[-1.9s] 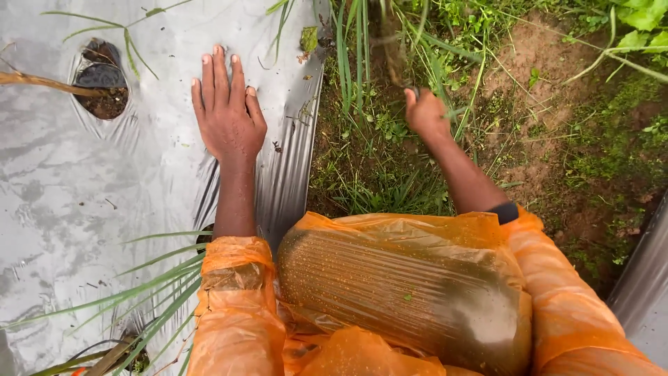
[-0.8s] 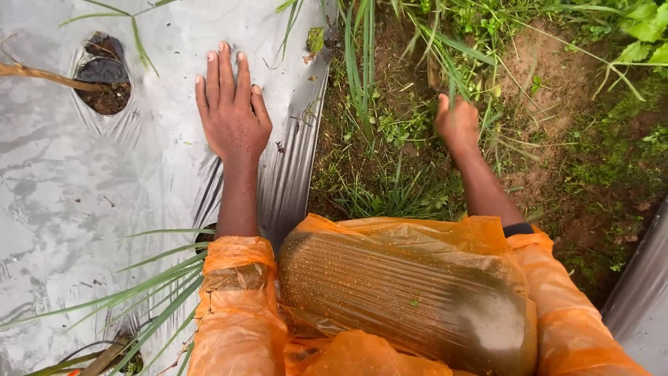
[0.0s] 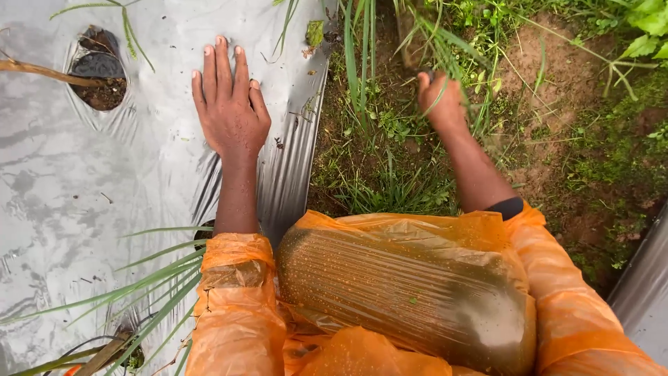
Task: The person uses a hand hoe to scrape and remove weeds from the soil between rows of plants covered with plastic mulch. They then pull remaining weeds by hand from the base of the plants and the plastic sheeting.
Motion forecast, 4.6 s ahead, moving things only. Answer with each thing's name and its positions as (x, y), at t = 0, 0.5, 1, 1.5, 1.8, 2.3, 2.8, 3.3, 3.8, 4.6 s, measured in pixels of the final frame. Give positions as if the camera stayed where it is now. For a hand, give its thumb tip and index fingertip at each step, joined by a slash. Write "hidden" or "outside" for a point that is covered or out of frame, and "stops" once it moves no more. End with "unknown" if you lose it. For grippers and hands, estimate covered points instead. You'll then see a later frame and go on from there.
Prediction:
hand hoe with flat metal blade and dark handle: (411, 50) (373, 113) (362, 139) (374, 142) (416, 140) (429, 137) (417, 155) (543, 133) (516, 64) (511, 79)
clump of loose green weeds: (459, 73) (438, 101) (427, 115) (431, 121) (438, 116) (457, 112) (444, 118) (458, 118) (446, 119) (439, 132)
right hand: (422, 74)/(424, 87) (387, 133)/(386, 148) (380, 162)/(377, 166) (393, 162)/(399, 171) (426, 161)/(427, 178) (443, 171)/(442, 186) (440, 183)/(453, 181) (546, 193)/(560, 192) (515, 96)/(517, 93) (516, 117)/(524, 113)

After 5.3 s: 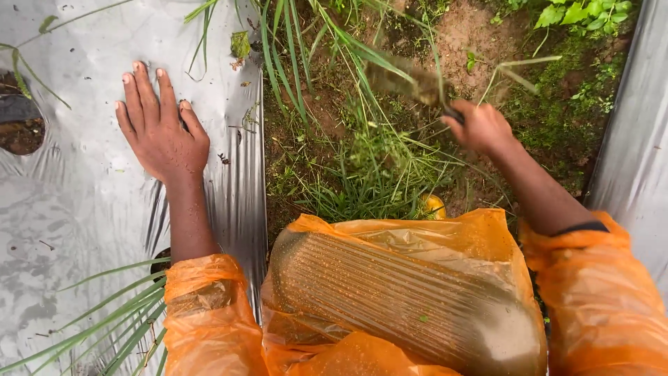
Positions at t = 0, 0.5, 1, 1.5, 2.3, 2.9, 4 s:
hand hoe with flat metal blade and dark handle: (417, 89) (398, 88) (391, 106) (362, 114) (396, 75) (391, 88) (399, 158)
clump of loose green weeds: (381, 155) (384, 156) (383, 159) (381, 165) (382, 165) (382, 165) (378, 189)
right hand: (448, 122)/(451, 124) (422, 112)/(425, 102) (417, 130)/(416, 127) (399, 131)/(400, 124) (414, 109)/(418, 111) (413, 113)/(417, 104) (435, 189)/(435, 178)

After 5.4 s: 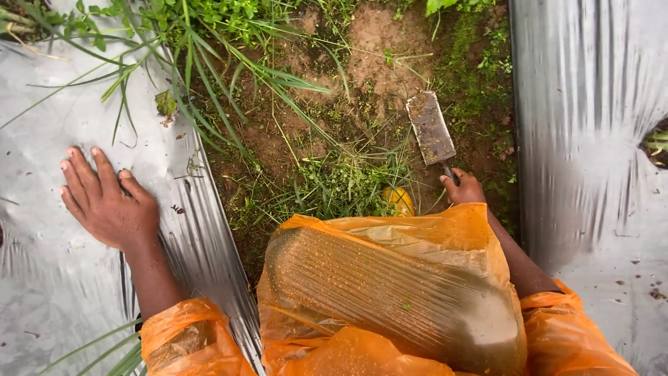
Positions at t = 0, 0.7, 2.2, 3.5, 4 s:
hand hoe with flat metal blade and dark handle: (433, 138) (432, 137) (431, 137) (480, 42) (443, 50)
right hand: (443, 177)/(453, 168) (442, 176)/(449, 171) (437, 178)/(446, 171) (458, 76)/(470, 69) (434, 85)/(437, 81)

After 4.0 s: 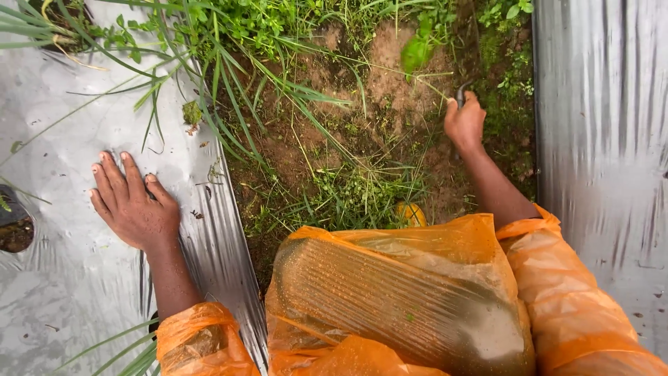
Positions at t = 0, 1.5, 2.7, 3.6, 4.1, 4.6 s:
hand hoe with flat metal blade and dark handle: (463, 68) (499, 105) (502, 111) (503, 125) (510, 43) (488, 50)
left hand: (145, 175)/(124, 152) (148, 173)/(126, 154) (151, 172)/(128, 154) (153, 173)/(129, 154) (154, 172)/(132, 153) (158, 171)/(133, 152)
right hand: (453, 102)/(456, 99) (487, 134)/(498, 127) (485, 145)/(488, 139) (487, 159)/(489, 150) (486, 74)/(488, 70) (462, 89)/(459, 90)

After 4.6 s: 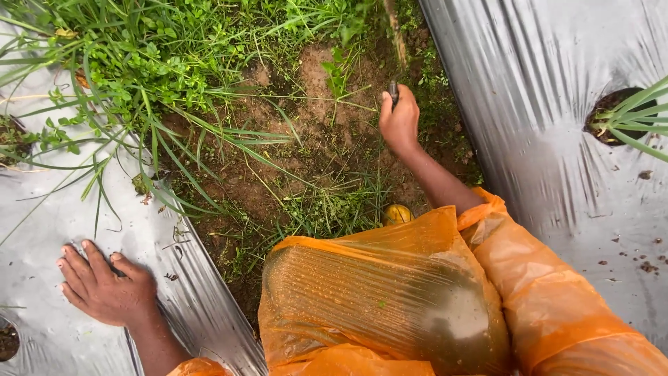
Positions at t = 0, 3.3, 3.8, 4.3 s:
hand hoe with flat metal blade and dark handle: (400, 54) (548, 225) (547, 221) (449, 190)
right hand: (387, 95)/(386, 96) (558, 272)/(562, 279) (555, 270)/(557, 274) (449, 215)/(460, 221)

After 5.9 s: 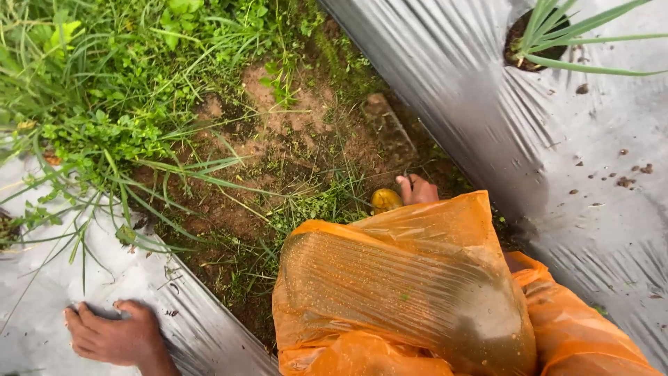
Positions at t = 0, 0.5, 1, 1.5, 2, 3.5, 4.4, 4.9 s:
hand hoe with flat metal blade and dark handle: (392, 138) (364, 110) (358, 2) outside outside outside outside outside
left hand: (118, 308)/(82, 306) (114, 308)/(78, 307) (112, 310)/(76, 308) (112, 309)/(75, 308) (107, 309)/(75, 308) (165, 293)/(183, 302) (58, 238)/(13, 238) (113, 226)/(85, 235)
right hand: (399, 177)/(407, 192) (374, 151)/(381, 148) (379, 51)/(390, 46) outside/(416, 8) (400, 4)/(416, 13) (390, 3)/(408, 17) (386, 24)/(404, 10) (362, 30)/(375, 18)

